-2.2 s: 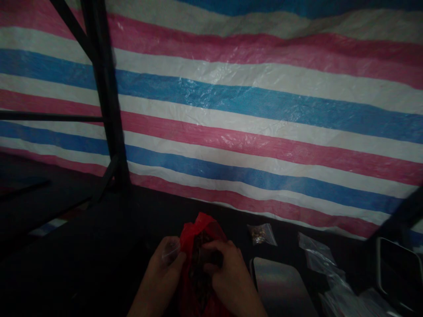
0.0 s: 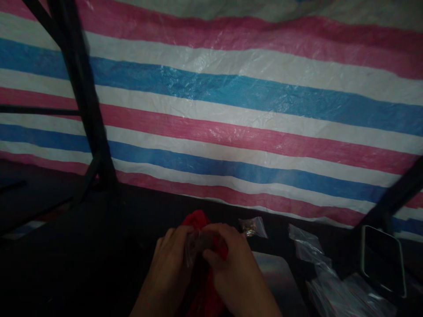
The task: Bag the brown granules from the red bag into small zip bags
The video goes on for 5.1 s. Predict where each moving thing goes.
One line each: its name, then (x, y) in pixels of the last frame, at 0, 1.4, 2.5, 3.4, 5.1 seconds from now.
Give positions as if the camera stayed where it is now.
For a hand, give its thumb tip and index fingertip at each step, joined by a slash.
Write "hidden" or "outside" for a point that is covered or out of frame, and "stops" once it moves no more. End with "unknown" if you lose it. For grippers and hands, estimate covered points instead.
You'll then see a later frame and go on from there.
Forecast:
small clear scoop cup: (206, 240) (208, 246) (195, 242) (195, 233) hidden
small clear zip bag: (190, 249) (154, 243) (164, 249) (166, 249) (205, 267)
left hand: (187, 243)/(195, 242) (173, 238)/(169, 240) (182, 240)/(178, 245) (179, 236)/(177, 238) unknown
right hand: (213, 256)/(199, 237) (216, 255)/(201, 241) (202, 252)/(192, 239) (203, 242)/(189, 230) (210, 235)/(203, 243)

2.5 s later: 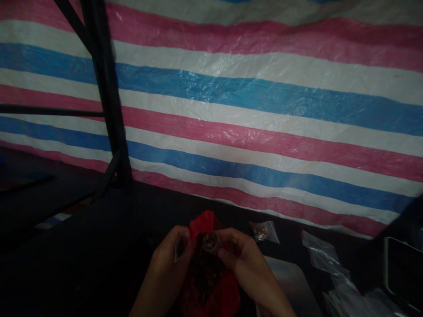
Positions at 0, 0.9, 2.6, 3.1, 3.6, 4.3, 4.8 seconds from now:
small clear scoop cup: (211, 242) (210, 233) hidden hidden hidden hidden hidden
small clear zip bag: (180, 247) (182, 247) (220, 268) (208, 270) (208, 266) (214, 251) (218, 268)
right hand: (217, 252)/(208, 239) (218, 243)/(204, 230) (224, 236)/(218, 244) (212, 238)/(208, 244) (211, 240)/(207, 241) (224, 240)/(219, 243) (218, 237)/(215, 234)

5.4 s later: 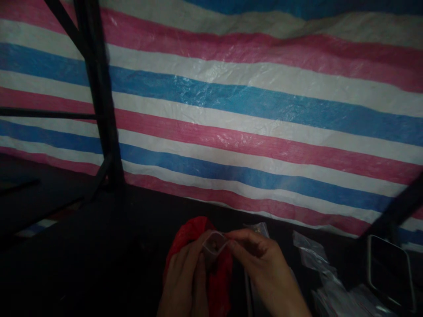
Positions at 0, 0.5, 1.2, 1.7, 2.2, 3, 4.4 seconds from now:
small clear zip bag: (214, 250) (286, 302) (286, 302) (286, 299) (273, 277) (239, 266) (233, 263)
left hand: (201, 255)/(208, 237) (198, 259)/(198, 249) (217, 272)/(223, 264) (227, 266)/(232, 262) (255, 265)/(252, 258) (230, 251)/(229, 250) (223, 246)/(227, 246)
right hand: (224, 240)/(220, 241) (291, 266)/(287, 274) (299, 253)/(293, 261) (290, 267)/(283, 268) (279, 256)/(280, 260) (247, 239)/(250, 233) (238, 240)/(245, 226)

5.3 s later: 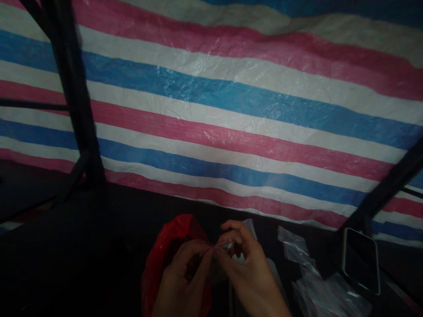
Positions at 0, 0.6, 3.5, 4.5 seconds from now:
red plastic bag of granules: (173, 262) (179, 268) (185, 268) (183, 266)
small clear scoop cup: (189, 254) (189, 254) (193, 246) (185, 256)
small clear zip bag: (219, 262) (227, 234) stops
left hand: (211, 248)/(213, 248) (161, 247)/(162, 228) (159, 246)/(157, 240) (158, 235)/(155, 231)
right hand: (216, 242)/(221, 227) (203, 269)/(194, 250) (195, 255)/(192, 233) (191, 259)/(185, 243)

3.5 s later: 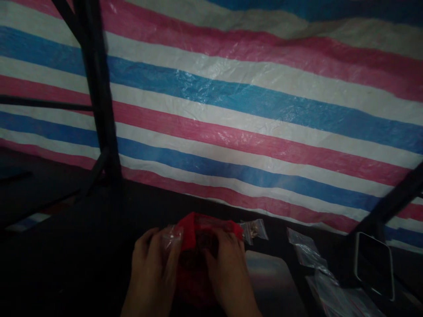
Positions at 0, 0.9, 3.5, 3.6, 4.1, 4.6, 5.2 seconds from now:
small clear scoop cup: (208, 242) (199, 251) (208, 248) (210, 244) (202, 251) (204, 249) (200, 250)
small clear zip bag: (171, 241) (173, 234) hidden (191, 261) (189, 263) (176, 263) (166, 260)
left hand: (179, 240)/(174, 234) (177, 230)/(172, 226) unknown
right hand: (210, 250)/(206, 229) (206, 254)/(200, 238) (215, 255)/(207, 237) (215, 255)/(207, 235) (214, 258)/(192, 251) (216, 261)/(196, 243) (208, 258)/(194, 244)

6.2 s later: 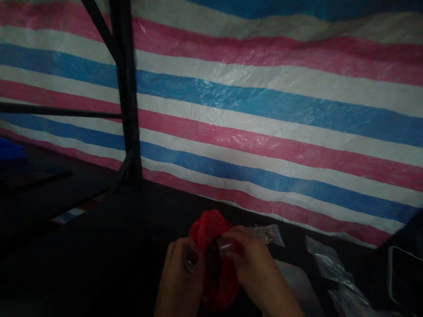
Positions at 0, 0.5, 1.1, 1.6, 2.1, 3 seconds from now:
small clear scoop cup: (225, 246) (216, 251) (216, 260) (223, 251) (216, 249) (224, 257)
small clear zip bag: (190, 260) (183, 253) (183, 252) (188, 252) (204, 256) (190, 252)
left hand: (202, 251)/(197, 251) (197, 247)/(191, 243) (198, 249)/(191, 244) (201, 246)/(195, 243) (200, 251)/(207, 245) (197, 244)/(194, 245)
right hand: (232, 253)/(214, 242) (229, 256)/(209, 242) (226, 270)/(205, 255) (232, 258)/(220, 245) (221, 262)/(206, 247) (236, 270)/(214, 255)

